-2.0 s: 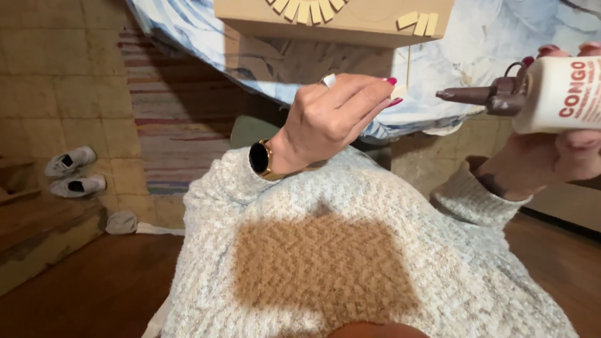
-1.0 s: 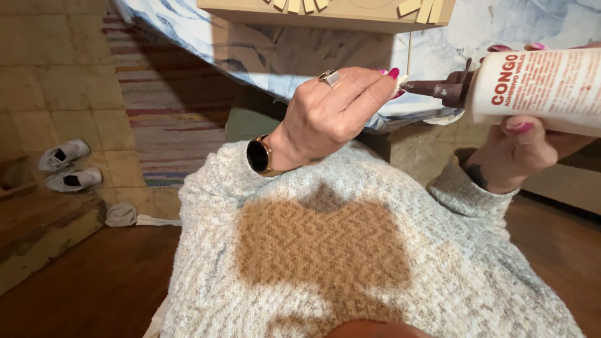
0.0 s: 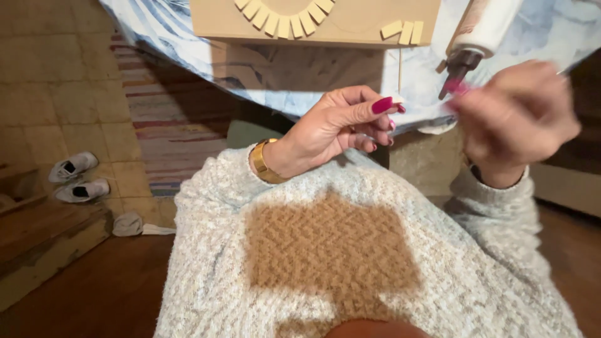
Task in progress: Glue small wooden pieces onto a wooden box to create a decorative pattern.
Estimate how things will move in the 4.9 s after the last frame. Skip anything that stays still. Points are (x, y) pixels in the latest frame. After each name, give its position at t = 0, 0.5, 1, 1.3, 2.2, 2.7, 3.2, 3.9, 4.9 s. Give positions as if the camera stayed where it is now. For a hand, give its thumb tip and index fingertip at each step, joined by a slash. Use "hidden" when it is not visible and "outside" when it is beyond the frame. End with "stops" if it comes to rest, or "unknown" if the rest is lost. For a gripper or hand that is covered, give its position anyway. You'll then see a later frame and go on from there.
small rectangular wooden piece: (395, 100) (399, 131) (432, 79) stops
left hand: (370, 104)/(385, 108) (381, 128)/(393, 135) (344, 151)/(353, 136) (334, 148)/(345, 145) (331, 146)/(344, 149) stops
right hand: (466, 86)/(471, 78) (427, 129)/(413, 129) (446, 85)/(451, 66) (444, 84)/(450, 65) (444, 87)/(460, 60) (443, 84)/(456, 61) (442, 85)/(459, 64) (443, 84)/(459, 64) (442, 102)/(441, 80)

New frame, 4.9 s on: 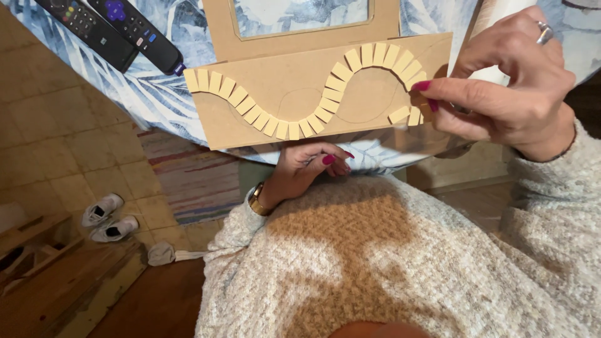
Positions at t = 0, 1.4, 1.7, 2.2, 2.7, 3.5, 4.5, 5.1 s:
small rectangular wooden piece: (415, 82) (415, 83) (416, 82) (415, 83) (417, 86) (417, 87) (416, 86) (407, 92)
right hand: (433, 104)/(426, 83) (424, 93)/(442, 69) (425, 93)/(443, 70) (424, 90)/(442, 68) (428, 94)/(441, 67) (429, 94)/(442, 69) (438, 105)/(428, 87) (446, 81)/(445, 59)

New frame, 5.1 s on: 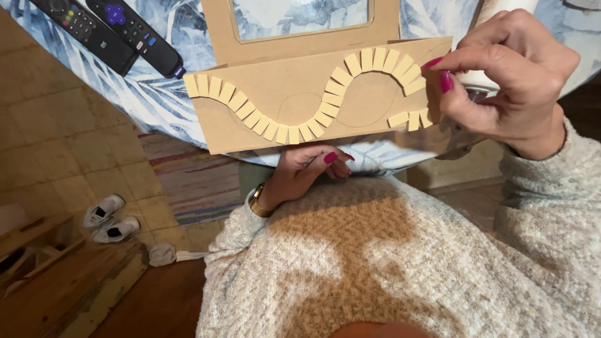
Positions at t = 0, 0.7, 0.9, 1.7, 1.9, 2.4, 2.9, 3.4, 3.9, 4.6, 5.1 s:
left hand: (330, 155)/(347, 161) (330, 156)/(347, 161) (330, 155)/(347, 161) (333, 162)/(349, 162) (322, 175)/(340, 171) (194, 234)/(228, 183) (301, 102)/(309, 49) (304, 112)/(311, 46) (279, 121)/(273, 26) (266, 149)/(270, 50) (263, 148)/(264, 53)
right hand: (445, 80)/(444, 57) (442, 81)/(443, 60) (442, 82)/(442, 61) (472, 100)/(466, 83) (486, 95)/(486, 74) (435, 102)/(450, 77) (384, 79)/(406, 51) (381, 75)/(404, 46) (383, 71)/(410, 47) (383, 75)/(410, 49) (384, 78)/(410, 44)

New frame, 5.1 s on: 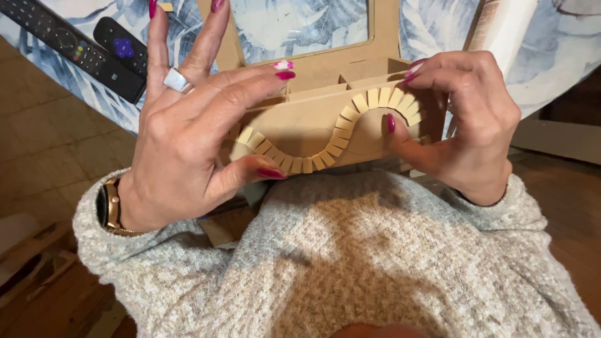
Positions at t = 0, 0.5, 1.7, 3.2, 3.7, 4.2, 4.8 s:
left hand: (278, 174)/(280, 81) (284, 181)/(280, 82) (283, 163)/(272, 90) (299, 192)/(297, 142) (302, 171)/(293, 132) (305, 184)/(297, 133) (306, 188)/(302, 132)
right hand: (390, 104)/(417, 76) (390, 102)/(410, 78) (385, 104)/(397, 83) (362, 119)/(361, 93) (352, 117)/(357, 92) (350, 118)/(352, 97) (351, 119)/(354, 100)

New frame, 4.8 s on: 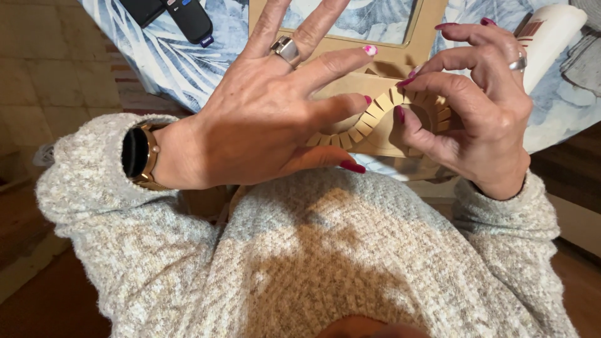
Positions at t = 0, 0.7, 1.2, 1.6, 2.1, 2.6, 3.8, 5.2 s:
left hand: (348, 166)/(362, 106) (336, 157)/(359, 101) (320, 160)/(348, 87) (319, 163)/(344, 92) (318, 163)/(342, 92) (319, 166)/(340, 91) (312, 173)/(329, 93) (292, 199)/(284, 134)
right hand: (400, 108)/(413, 89) (484, 102)/(514, 63) (424, 106)/(441, 79) (415, 108)/(429, 88) (414, 111)/(427, 92) (419, 113)/(439, 85) (504, 122)/(444, 89) (451, 121)/(463, 91)

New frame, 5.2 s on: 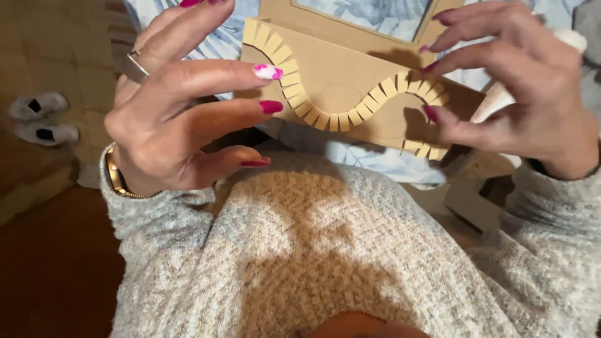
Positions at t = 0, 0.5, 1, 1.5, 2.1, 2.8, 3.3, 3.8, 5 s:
white glue bottle with brown nozzle: (502, 94) (502, 94) (502, 94) (502, 94) (502, 94) outside outside outside outside
small rectangular wooden piece: (411, 146) (411, 146) (411, 146) (408, 126) (403, 96) (410, 93) (410, 68) (431, 51) (422, 42)
left hand: (263, 172)/(257, 101) (234, 157)/(217, 105) (340, 205)/(353, 166) (350, 158)/(369, 141) (387, 114)/(394, 98) (386, 112)/(396, 92) (391, 91)/(394, 67) (412, 76)/(412, 48) (403, 58)/(415, 42)
right hand: (434, 104)/(447, 71) (511, 126)/(546, 89) (458, 105)/(479, 87) (451, 28)/(473, 23) (408, 112)/(436, 111) outside unknown

